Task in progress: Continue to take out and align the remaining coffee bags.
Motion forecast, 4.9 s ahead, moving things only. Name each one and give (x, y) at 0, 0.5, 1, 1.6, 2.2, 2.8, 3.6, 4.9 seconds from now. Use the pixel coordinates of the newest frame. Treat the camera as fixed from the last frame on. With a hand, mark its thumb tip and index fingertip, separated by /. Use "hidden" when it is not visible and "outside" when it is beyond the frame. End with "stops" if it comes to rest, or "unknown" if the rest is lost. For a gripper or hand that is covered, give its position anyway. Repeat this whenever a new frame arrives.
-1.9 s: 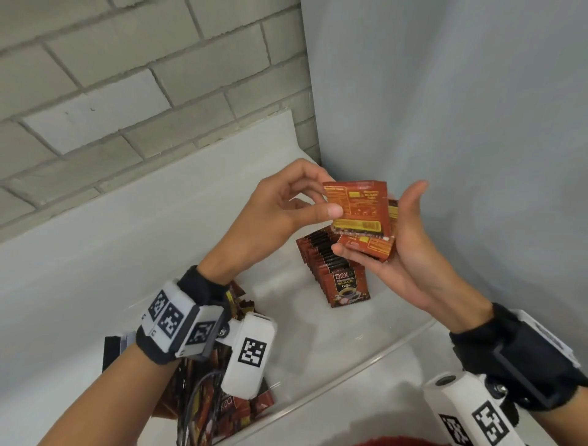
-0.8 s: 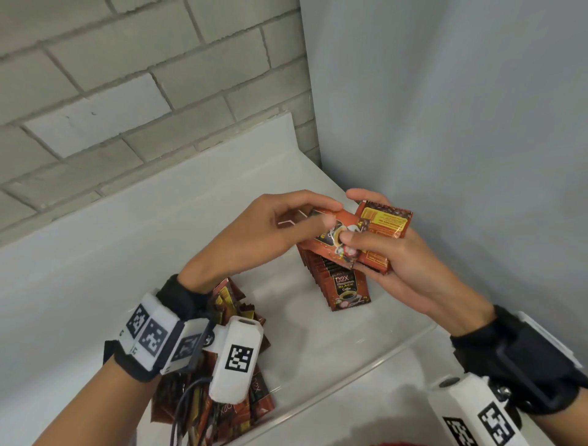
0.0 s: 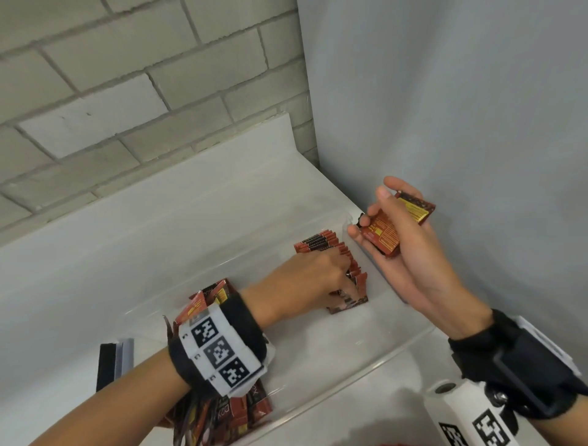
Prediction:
small bunch of red coffee sachets: (397, 223) (387, 227) (377, 225) (370, 241) (374, 248) (395, 225) (402, 226) (381, 231)
red coffee sachet: hidden hidden (364, 224) (351, 244) (348, 231) (343, 221) (349, 299) (348, 296)
left hand: (347, 300)/(362, 297) (347, 301)/(359, 295) (357, 304)/(368, 296) (325, 223)/(345, 204) (329, 222)/(337, 212) (334, 245)/(331, 239) (340, 304)/(362, 293) (326, 215)/(334, 212)
right hand: (381, 193)/(381, 177) (377, 202)/(366, 176) (361, 209)/(351, 185) (351, 223)/(332, 198) (387, 190)/(337, 193) (354, 218)/(358, 182) (379, 199)/(379, 181) (361, 210)/(354, 187)

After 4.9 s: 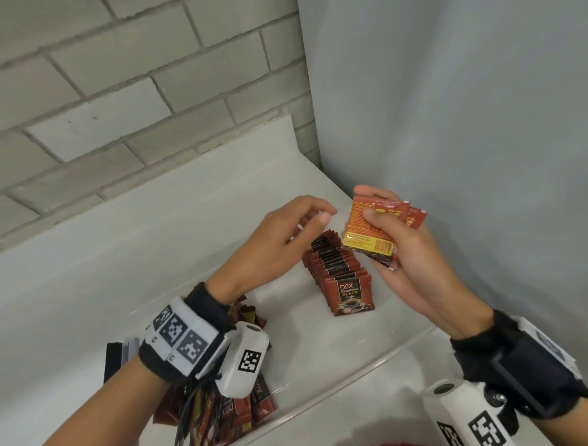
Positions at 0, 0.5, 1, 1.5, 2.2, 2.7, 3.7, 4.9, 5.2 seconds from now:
small bunch of red coffee sachets: (382, 230) (370, 241) (376, 246) (382, 240) (396, 230) (392, 233) (341, 230) (347, 304) hidden
red coffee sachet: (373, 226) (356, 217) (337, 232) (349, 224) (353, 298) (358, 299) (354, 299) hidden hidden
left hand: (328, 215)/(336, 212) (339, 225)/(343, 206) (332, 217)/(349, 213) (337, 208)/(314, 198) (349, 288)/(370, 287) (357, 298)/(364, 294) (311, 194)/(337, 212) (341, 306)/(336, 305) (337, 308)/(335, 313)
right hand: (363, 209)/(355, 187) (389, 195)/(338, 193) (351, 214)/(329, 212) (355, 212)/(343, 204) (387, 193)/(368, 189) (377, 195)/(365, 193) (335, 255)/(333, 233) (352, 308)/(347, 309) (352, 326)/(350, 327)

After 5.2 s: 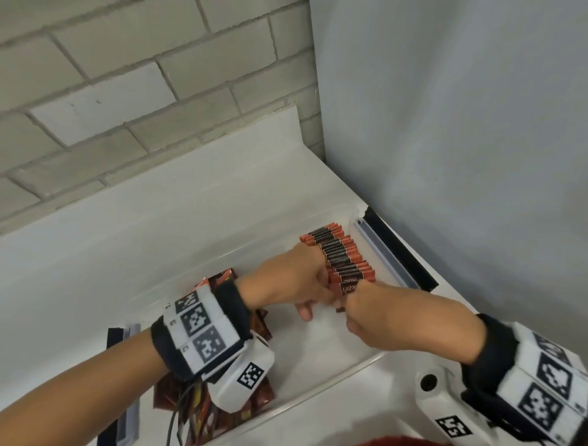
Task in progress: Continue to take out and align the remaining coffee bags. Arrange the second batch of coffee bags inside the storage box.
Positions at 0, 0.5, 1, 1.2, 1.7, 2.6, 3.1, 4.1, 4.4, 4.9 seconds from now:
row of aligned coffee sachets: (340, 259) (344, 266) (335, 259) (335, 263) (333, 266) (335, 296) stops
thick bunch of red coffee sachets: hidden hidden hidden hidden hidden (207, 304) (202, 308) (247, 272) (304, 251) (325, 238)
left hand: (339, 300)/(337, 305) (302, 278)/(343, 233) (293, 306)/(352, 270) (285, 300)/(342, 260) (323, 315)/(358, 284) (202, 294)/(233, 288) (166, 368)/(199, 357) (241, 232)/(246, 235) (298, 208)/(287, 185) (308, 205)/(338, 212)
right hand: (353, 319)/(351, 320) (356, 324)/(350, 311) (351, 318)/(354, 315) (349, 309)/(354, 313) (349, 305)/(354, 308) (257, 309)/(257, 307) (193, 318)/(225, 319) (258, 243)/(234, 237) (299, 236)/(289, 218) (317, 233)/(311, 208)

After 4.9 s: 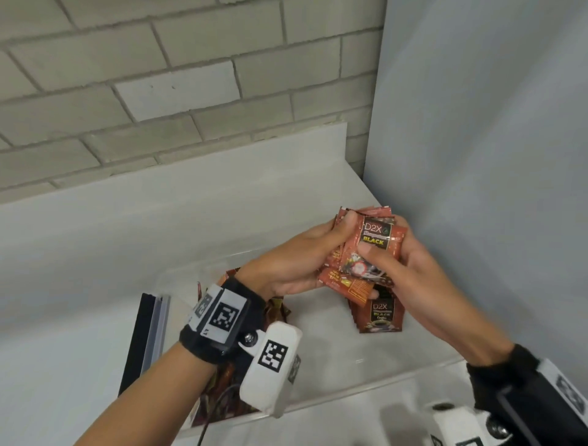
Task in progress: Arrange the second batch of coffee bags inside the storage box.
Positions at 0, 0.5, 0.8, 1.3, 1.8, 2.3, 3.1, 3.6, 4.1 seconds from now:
thick bunch of red coffee sachets: (366, 252) (352, 241) (352, 240) (345, 245) (355, 255) (360, 255) (369, 254) (378, 261) (374, 259)
left hand: (357, 217)/(380, 230) (338, 238)/(349, 218) (340, 243)/(349, 215) (331, 216)/(344, 218) (338, 209)/(370, 232) (374, 244)/(358, 211) (377, 286)/(393, 198) (390, 296)/(399, 242) (386, 296)/(398, 246)
right hand: (361, 246)/(358, 220) (364, 243)/(370, 205) (365, 239)/(368, 218) (353, 253)/(357, 218) (351, 257)/(353, 219) (360, 248)/(361, 218) (377, 236)/(341, 235) (361, 260)/(338, 244) (336, 271)/(334, 263)

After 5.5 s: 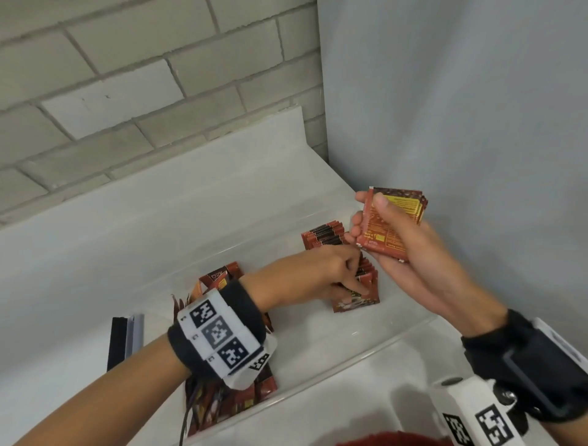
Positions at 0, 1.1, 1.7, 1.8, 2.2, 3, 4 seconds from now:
thick bunch of red coffee sachets: (391, 223) (382, 226) (375, 232) (378, 225) (393, 223) (404, 218) (408, 218)
red coffee sachet: hidden (375, 225) (349, 238) (342, 248) (350, 231) (351, 229) (362, 298)
left hand: (351, 297)/(369, 289) (337, 257)/(351, 260) (340, 215)/(349, 217) (340, 217)/(344, 221) (332, 217)/(334, 216) (351, 226)/(335, 207) (353, 301)/(377, 291)
right hand: (376, 197)/(353, 201) (368, 214)/(349, 208) (352, 245)/(335, 225) (350, 242)/(334, 219) (375, 204)/(346, 202) (368, 217)/(361, 191) (388, 197)/(375, 188)

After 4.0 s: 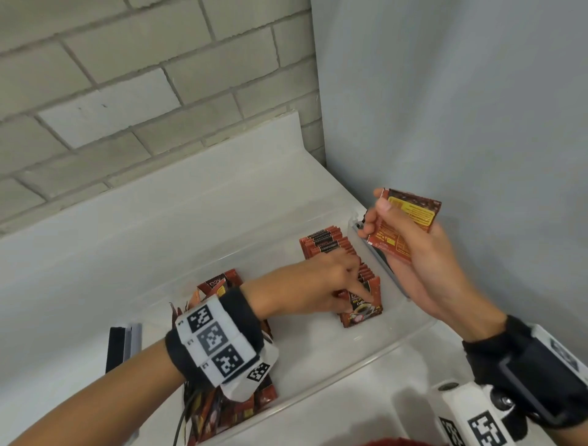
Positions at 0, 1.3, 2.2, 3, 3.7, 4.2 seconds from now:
thick bunch of red coffee sachets: (404, 223) (383, 227) (389, 225) (392, 228) (408, 223) (406, 224)
red coffee sachet: hidden (372, 227) (344, 215) (343, 227) (361, 308) (371, 303)
left hand: (352, 307)/(376, 296) (332, 259)/(342, 255) (332, 221)/(346, 196) (339, 230)/(349, 209) (348, 310)/(372, 296) (364, 313)/(375, 308)
right hand: (384, 203)/(371, 194) (364, 219)/(354, 208) (366, 213)/(356, 201) (356, 229)/(352, 209) (397, 199)/(382, 202) (396, 196)/(380, 201)

